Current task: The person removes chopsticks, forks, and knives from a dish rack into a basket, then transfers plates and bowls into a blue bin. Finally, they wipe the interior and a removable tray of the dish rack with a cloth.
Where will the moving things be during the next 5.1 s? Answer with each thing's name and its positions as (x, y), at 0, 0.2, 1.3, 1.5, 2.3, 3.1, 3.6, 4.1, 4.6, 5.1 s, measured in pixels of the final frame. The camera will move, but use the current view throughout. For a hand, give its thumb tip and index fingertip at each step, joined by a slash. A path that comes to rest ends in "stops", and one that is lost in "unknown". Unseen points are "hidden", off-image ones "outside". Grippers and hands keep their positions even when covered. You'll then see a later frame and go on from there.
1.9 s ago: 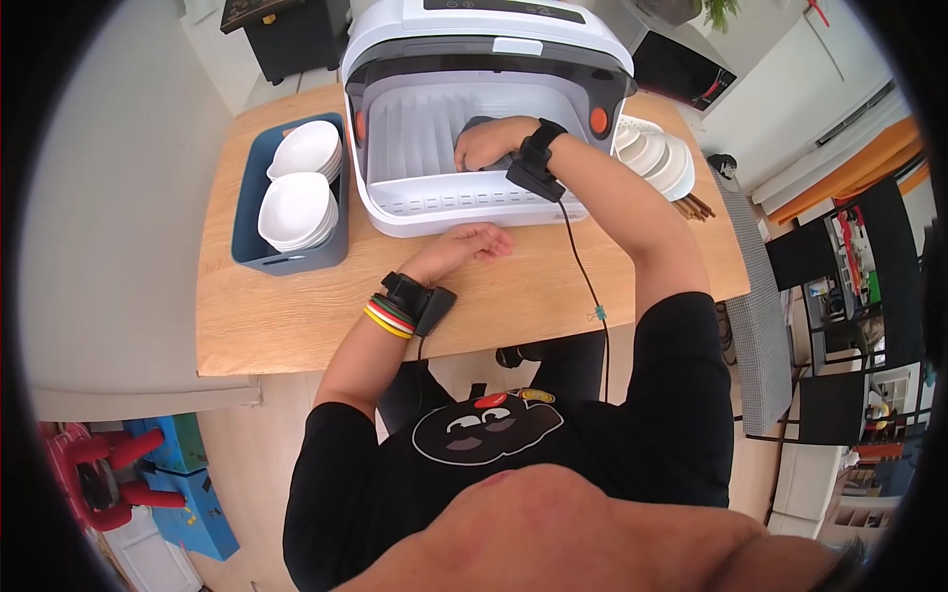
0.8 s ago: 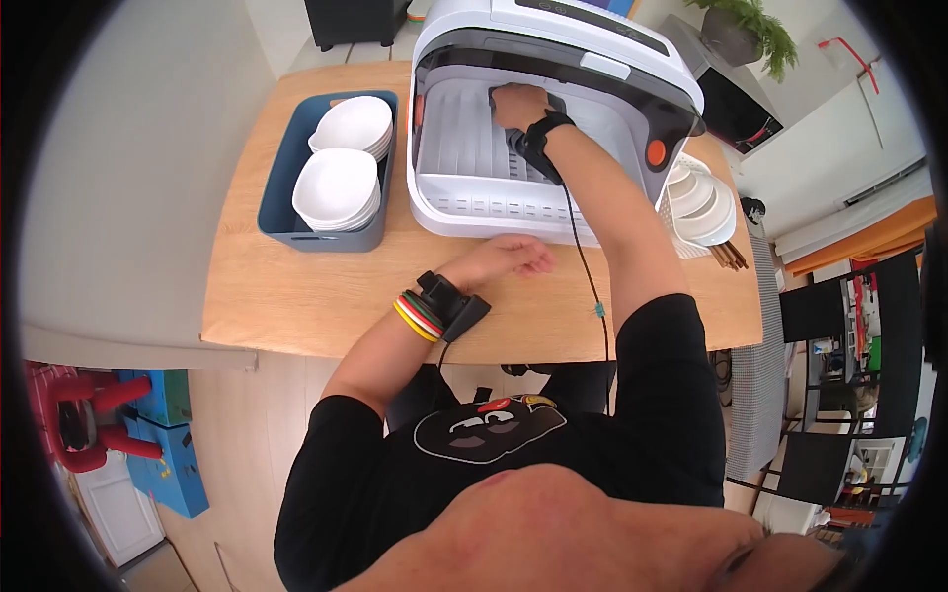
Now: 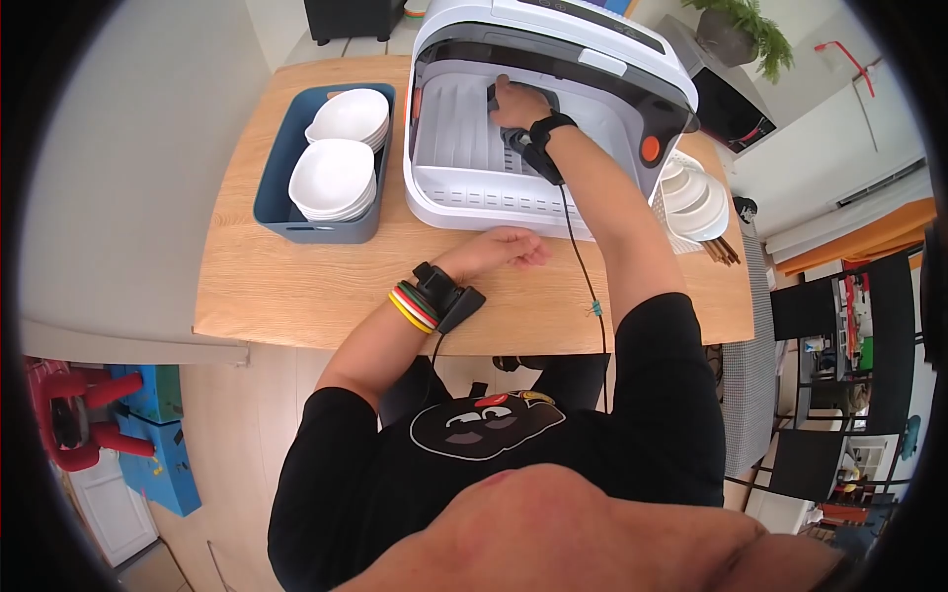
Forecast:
gray cleaning cloth: (515, 124) (516, 121) (523, 136) (518, 146) (515, 125) (504, 124) (506, 119) (508, 137) (503, 149) (503, 127)
right hand: (502, 111)/(503, 102) (499, 108)/(501, 101) (497, 153)/(500, 149) (501, 168)/(500, 160) (495, 104)/(489, 95) (492, 98)/(486, 94) (481, 117)/(478, 113) (484, 151)/(487, 143) (480, 154)/(477, 148) (481, 98)/(480, 92)

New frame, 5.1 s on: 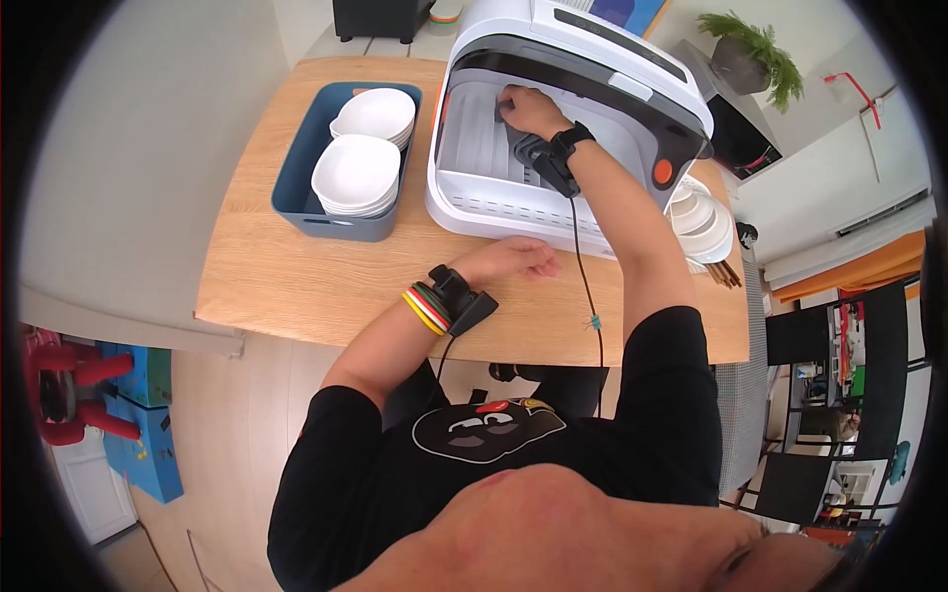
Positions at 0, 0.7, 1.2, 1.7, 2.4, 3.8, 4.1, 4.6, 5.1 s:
gray cleaning cloth: (523, 139) (516, 133) (517, 124) (519, 128) (516, 149) (507, 147) (506, 132) (499, 126) (508, 121)
right hand: (504, 109)/(503, 103) (500, 99)/(497, 87) (492, 114)/(492, 108) (485, 124)/(487, 120) (489, 150)/(489, 144) (486, 139)/(476, 131) (488, 110)/(483, 101) (490, 84)/(490, 72) (480, 102)/(477, 98)

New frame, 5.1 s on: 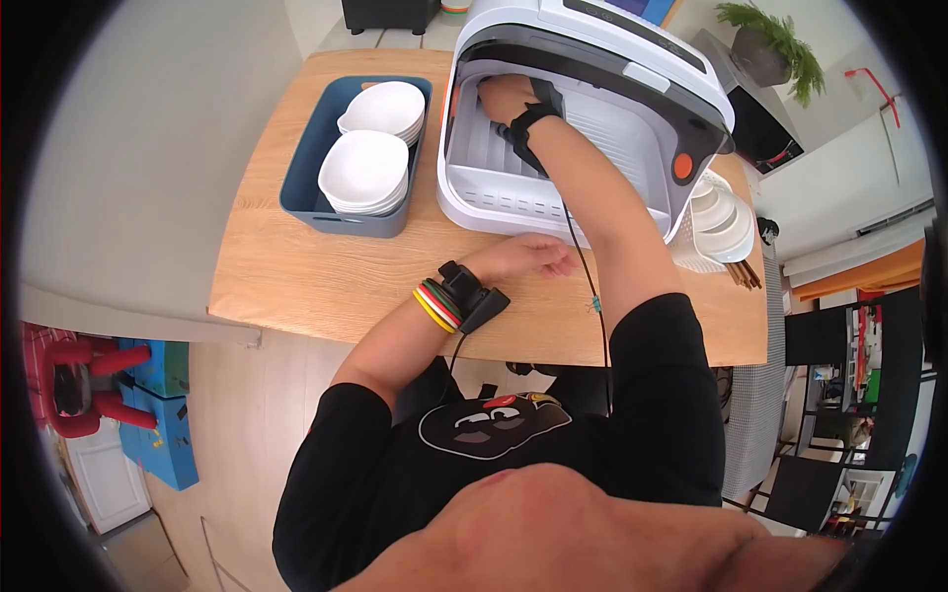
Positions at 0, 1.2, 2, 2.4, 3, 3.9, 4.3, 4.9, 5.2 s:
gray cleaning cloth: (521, 112) (519, 133) (516, 126) (508, 123) (503, 120) (503, 145) (498, 127) (494, 123) (496, 111)
right hand: (492, 94)/(489, 90) (494, 152)/(486, 148) (479, 142)/(470, 139) (484, 127)/(479, 117) (480, 82)/(487, 72) (472, 142)/(470, 134) (479, 161)/(456, 158) (478, 109)/(472, 94) (500, 103)/(486, 86)

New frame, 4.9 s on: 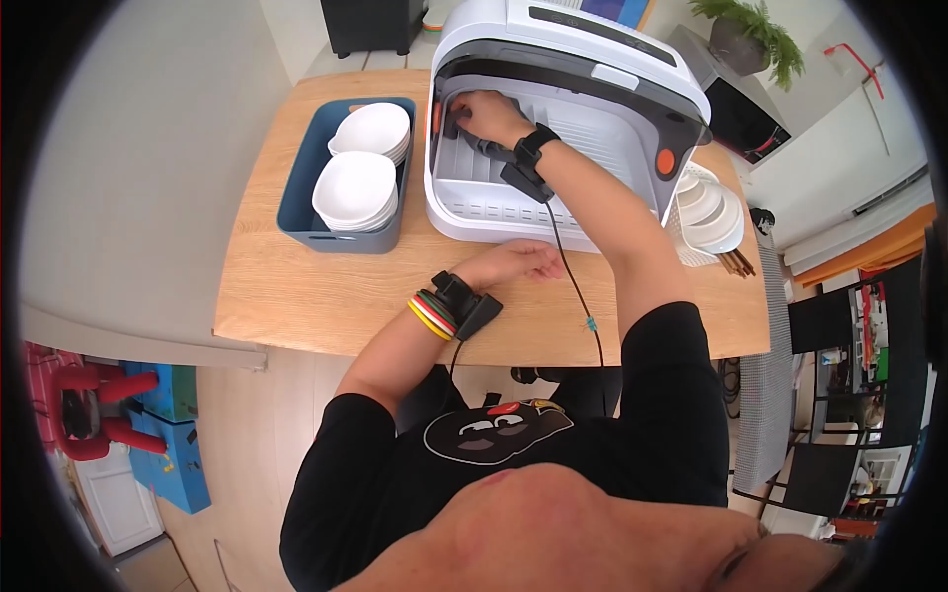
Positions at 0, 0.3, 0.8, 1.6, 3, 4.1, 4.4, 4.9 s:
gray cleaning cloth: (477, 136) (479, 124) (500, 109) (623, 191) (582, 287) (597, 348) (575, 331) (570, 334)
left hand: (552, 250)/(561, 268) (552, 252)/(562, 269) (550, 253)/(563, 268) (552, 252)/(563, 268) (557, 297)/(567, 244) (574, 323)/(574, 316) (567, 310)/(569, 303) (542, 291)/(545, 281)
right hand: (460, 123)/(454, 110) (482, 116)/(467, 101) (524, 115)/(502, 104) (655, 211)/(634, 189) (618, 287)/(599, 268) (620, 352)/(620, 330) (612, 352)/(613, 331) (614, 312)/(619, 323)

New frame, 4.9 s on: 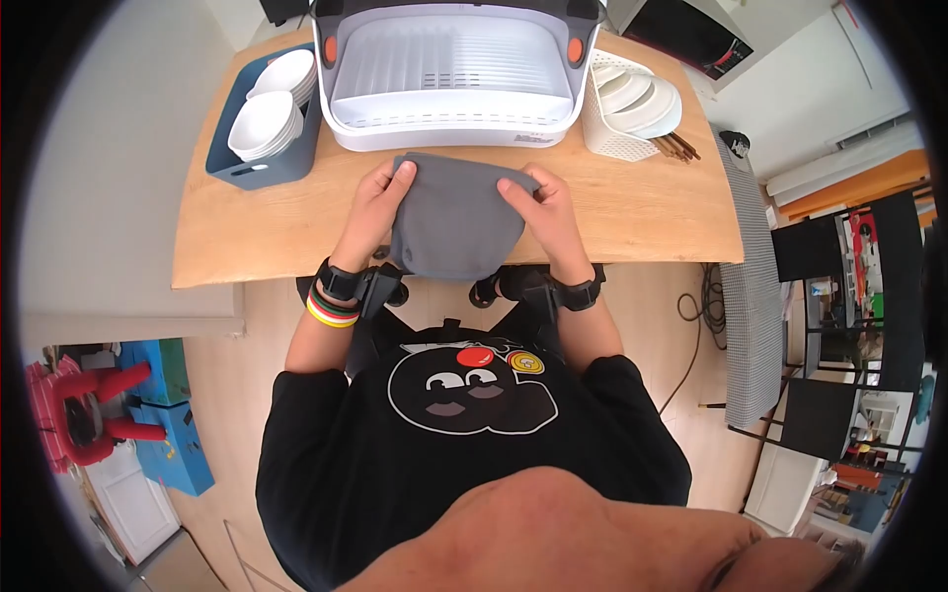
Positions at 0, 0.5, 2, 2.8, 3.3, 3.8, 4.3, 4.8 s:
gray cleaning cloth: (456, 215) (481, 195) (470, 225) (461, 252) (468, 244) (469, 229) (454, 229) (471, 242)
left hand: (417, 172)/(426, 166) (439, 227)/(422, 166) (452, 216)/(474, 206) (449, 271)/(494, 263) (489, 265)/(503, 244) (484, 253)/(479, 226) (451, 220)/(486, 244) (458, 231)/(501, 250)
right hand: (501, 186)/(513, 199) (526, 160)/(537, 174) (468, 190)/(478, 182) (493, 204)/(474, 191) (458, 188)/(483, 188) (454, 182)/(472, 183) (548, 173)/(479, 124) (482, 181)/(502, 176)

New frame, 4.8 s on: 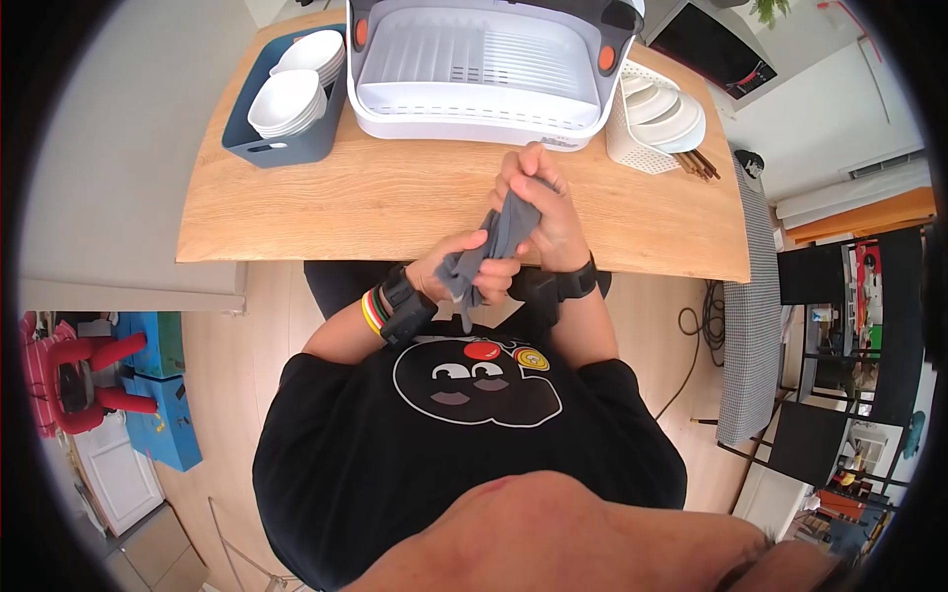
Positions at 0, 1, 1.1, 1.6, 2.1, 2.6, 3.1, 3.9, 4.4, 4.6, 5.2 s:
gray cleaning cloth: (495, 241) (487, 237) (483, 238) (480, 220) (468, 190) (476, 213) (480, 210) (474, 195) (416, 179) (387, 179) (378, 179)
left hand: (483, 228)/(523, 252) (501, 251)/(507, 230) (499, 249)/(506, 237) (495, 243)/(490, 211) (471, 217)/(463, 181) (443, 194)/(451, 178) (447, 192)/(435, 155) (463, 259)/(467, 204) (413, 241)/(410, 184) (387, 243)/(382, 187) (381, 238)/(373, 183)
right hand: (512, 181)/(531, 178) (480, 191)/(490, 191) (476, 192)/(485, 192) (475, 183)/(488, 168) (502, 186)/(519, 159) (512, 190)/(505, 172) (518, 189)/(522, 175) unknown

